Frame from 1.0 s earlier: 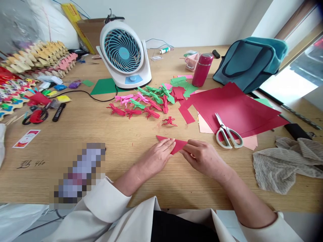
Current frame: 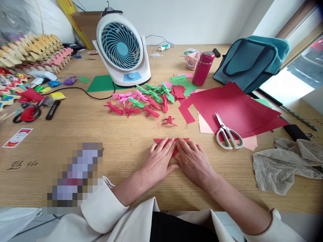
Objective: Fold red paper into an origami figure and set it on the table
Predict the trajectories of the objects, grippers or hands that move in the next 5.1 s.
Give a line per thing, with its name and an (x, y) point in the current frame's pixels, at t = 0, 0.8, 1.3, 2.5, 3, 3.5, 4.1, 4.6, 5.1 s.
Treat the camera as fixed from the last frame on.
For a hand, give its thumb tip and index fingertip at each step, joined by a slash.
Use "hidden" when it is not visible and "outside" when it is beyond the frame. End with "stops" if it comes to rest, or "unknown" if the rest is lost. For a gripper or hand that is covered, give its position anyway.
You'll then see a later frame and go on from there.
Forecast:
left hand: (179, 164)/(176, 143) (178, 167)/(176, 144) (178, 167)/(172, 143) (179, 166)/(173, 142) (180, 173)/(176, 146) (181, 179)/(179, 150) (169, 154)/(174, 146) (167, 152)/(173, 145) (168, 151)/(174, 146)
right hand: (178, 155)/(176, 144) (176, 158)/(178, 142) (175, 158)/(173, 142) (180, 148)/(183, 137) (185, 144)/(189, 144) (186, 145)/(186, 145) (187, 146)/(187, 147) (181, 148)/(183, 147) (181, 150)/(176, 152)

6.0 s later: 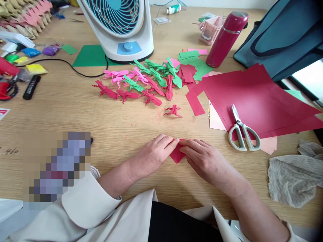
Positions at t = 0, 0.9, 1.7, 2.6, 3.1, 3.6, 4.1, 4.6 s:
left hand: (170, 148)/(179, 140) (170, 148)/(179, 141) (171, 149)/(179, 141) (170, 150)/(178, 142) (168, 152)/(179, 143) (170, 153)/(179, 146) (170, 154)/(180, 146) (168, 156)/(181, 148)
right hand: (186, 154)/(179, 153) (188, 156)/(180, 154) (186, 156)/(178, 156) (186, 156)/(178, 157) (188, 157)/(179, 159) (192, 152)/(184, 154) (193, 151)/(181, 151) (195, 153)/(179, 148)

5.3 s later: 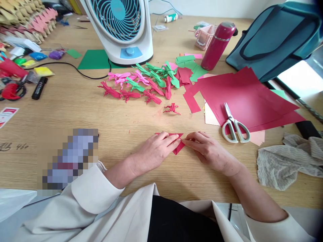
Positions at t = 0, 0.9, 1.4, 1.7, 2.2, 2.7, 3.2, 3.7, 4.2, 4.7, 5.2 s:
left hand: (168, 147)/(180, 140) (169, 151)/(180, 144) (167, 154)/(182, 147) (166, 154)/(180, 149) (166, 155)/(178, 152) (166, 147)/(176, 142) (177, 142)/(169, 131) (174, 139)/(173, 136) (171, 137)/(171, 138) stops
right hand: (192, 147)/(180, 144) (196, 149)/(183, 148) (196, 150)/(182, 148) (197, 149)/(182, 150) (197, 148)/(185, 151) (190, 150)/(179, 148) (189, 150)/(177, 146) (191, 150)/(179, 147) stops

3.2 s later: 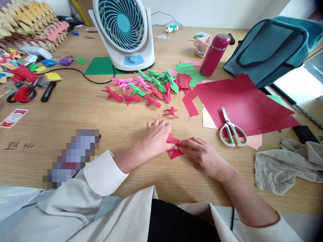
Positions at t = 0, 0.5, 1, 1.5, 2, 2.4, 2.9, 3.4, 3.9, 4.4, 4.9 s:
left hand: (175, 144)/(168, 134) (173, 142)/(171, 139) (170, 139)/(170, 141) (170, 139)/(170, 142) (171, 139)/(171, 143) (171, 138)/(172, 142) (171, 136)/(171, 141) (170, 136)/(170, 140) (170, 134)/(170, 139) (170, 132)/(165, 141) (173, 133)/(167, 140)

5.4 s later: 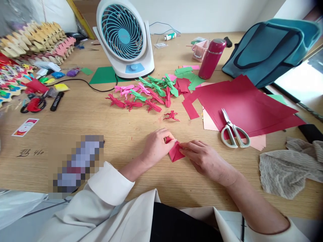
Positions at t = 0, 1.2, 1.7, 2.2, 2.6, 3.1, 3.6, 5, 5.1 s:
folded red origami paper: (175, 150) (175, 149) (177, 148) (180, 149) stops
left hand: (173, 139)/(173, 143) (174, 137)/(171, 142) (173, 145)/(173, 142) (174, 149)/(182, 149) (175, 153)/(182, 152) (173, 152)/(180, 150) (171, 152)/(180, 149) (175, 150)/(178, 144) (176, 150)/(178, 144)
right hand: (189, 155)/(179, 154) (189, 155)/(179, 153) (189, 153)/(179, 148) (188, 152)/(178, 146) (189, 152)/(178, 146) (189, 153)/(178, 147) (190, 157)/(181, 153) (189, 161)/(178, 154) (189, 161)/(178, 154)

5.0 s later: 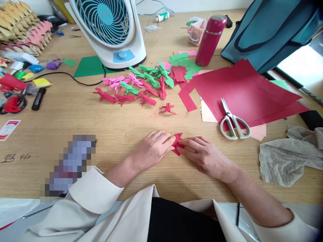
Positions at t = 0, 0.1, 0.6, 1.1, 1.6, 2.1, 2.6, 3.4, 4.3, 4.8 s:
left hand: (172, 145)/(175, 139) (173, 146)/(175, 139) (174, 148)/(174, 139) (169, 148)/(175, 141) (169, 149)/(174, 142) (168, 148)/(173, 142) (167, 149)/(173, 142) (164, 152)/(172, 142) (175, 142)/(174, 139) (182, 140)/(180, 137)
right hand: (187, 156)/(175, 150) (188, 156)/(175, 150) (187, 156)/(175, 149) (188, 155)/(175, 150) (187, 154)/(176, 149) (185, 152)/(179, 152) (185, 153)/(179, 152) (185, 152)/(179, 152) (188, 154)/(176, 152) (197, 140)/(194, 137)

